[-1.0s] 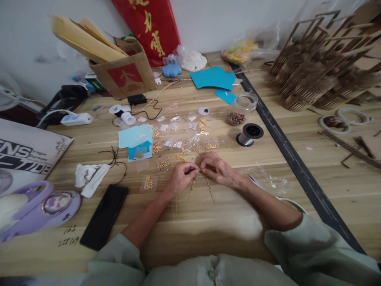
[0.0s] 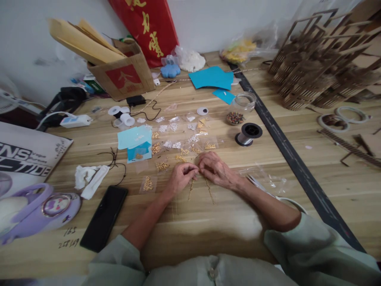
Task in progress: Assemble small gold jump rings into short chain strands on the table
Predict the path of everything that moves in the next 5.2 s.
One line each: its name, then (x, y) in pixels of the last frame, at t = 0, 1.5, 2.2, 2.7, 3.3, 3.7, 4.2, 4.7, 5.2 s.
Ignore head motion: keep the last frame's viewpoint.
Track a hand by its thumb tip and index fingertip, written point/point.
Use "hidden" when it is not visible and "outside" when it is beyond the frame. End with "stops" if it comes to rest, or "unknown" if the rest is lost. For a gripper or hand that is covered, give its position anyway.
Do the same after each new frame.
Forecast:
thin gold chain strand: (200, 172) (199, 171) (199, 170) (199, 170) (200, 166) (200, 165) (200, 165) (200, 164) (202, 163)
right hand: (201, 170)/(201, 172) (199, 171)/(198, 169) (200, 169)/(199, 170) (201, 170)/(197, 171) (203, 164)/(204, 166) (204, 163)/(203, 164) (204, 162)/(202, 164) (206, 161)/(202, 162) (205, 160)/(205, 161)

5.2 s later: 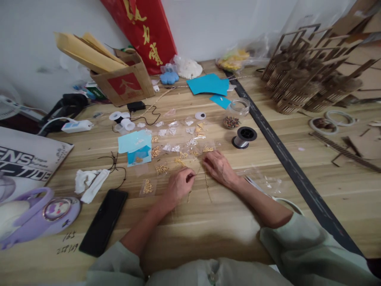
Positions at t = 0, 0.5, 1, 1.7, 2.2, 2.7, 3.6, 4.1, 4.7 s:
thin gold chain strand: (201, 165) (202, 168) (201, 170) (199, 171) (198, 167) (198, 168) (197, 170) (196, 171) (198, 175)
left hand: (193, 177)/(196, 179) (192, 187)/(194, 189) (193, 193)/(192, 197) (195, 194)/(199, 184) (193, 192)/(196, 185) (191, 195)/(195, 193) (180, 183)/(184, 182) (182, 184)/(188, 184) (193, 196)/(192, 196)
right hand: (203, 163)/(203, 163) (205, 163)/(204, 164) (201, 170)/(199, 170) (203, 173)/(196, 172) (201, 169)/(198, 168) (198, 166)/(199, 170) (190, 164)/(192, 167) (198, 166)/(198, 168) (201, 173)/(200, 175)

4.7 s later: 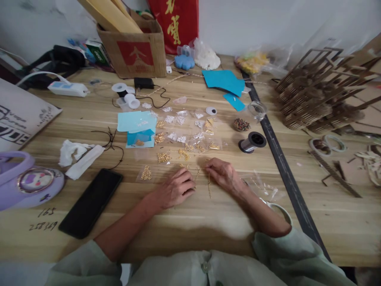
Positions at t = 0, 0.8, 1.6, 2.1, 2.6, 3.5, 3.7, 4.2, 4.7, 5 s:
left hand: (195, 191)/(194, 190) (195, 189)/(192, 189) (196, 189)/(196, 191) (196, 188)/(196, 190) (197, 181)/(196, 183) (199, 181)/(199, 182) (199, 181)/(198, 183) (199, 180)/(197, 182) (197, 178)/(197, 180) (199, 187)/(194, 188)
right hand: (208, 169)/(206, 171) (203, 175)/(199, 176) (205, 174)/(199, 173) (203, 177)/(199, 178) (203, 176)/(199, 178) (203, 176)/(202, 179) (203, 176)/(202, 179) (203, 175)/(201, 177) stops

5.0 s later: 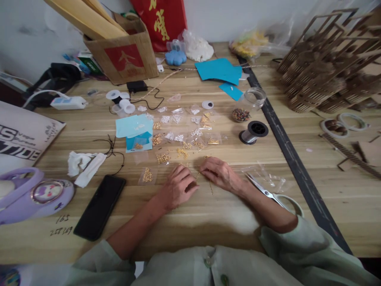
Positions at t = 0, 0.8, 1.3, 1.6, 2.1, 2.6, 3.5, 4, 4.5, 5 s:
left hand: (199, 185)/(194, 186) (193, 183)/(191, 187) (190, 183)/(187, 187) (189, 183)/(187, 188) (187, 185)/(187, 189) (189, 187)/(185, 192) (187, 190)/(184, 194) (186, 191)/(182, 196) (184, 193)/(179, 198) (184, 192)/(180, 199)
right hand: (203, 172)/(200, 173) (202, 173)/(198, 174) (203, 171)/(200, 172) (203, 170)/(201, 172) (203, 169)/(201, 170) (203, 169)/(202, 171) (207, 164)/(205, 166) (210, 162)/(207, 164) stops

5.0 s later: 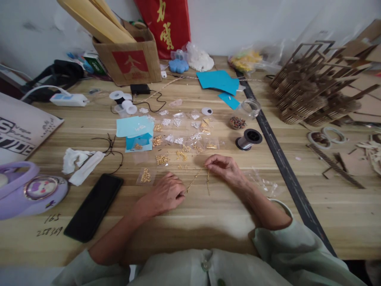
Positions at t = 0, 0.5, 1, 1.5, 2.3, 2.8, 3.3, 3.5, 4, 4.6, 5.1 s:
thin gold chain strand: (203, 168) (203, 169) (199, 176) stops
left hand: (182, 193)/(178, 200) (186, 192)/(184, 195) (192, 180)/(195, 181) (197, 179)/(197, 180) (198, 175)/(198, 178) stops
right hand: (208, 167)/(207, 166) (208, 169)/(207, 167) (203, 176)/(202, 175) (202, 179)/(201, 178) stops

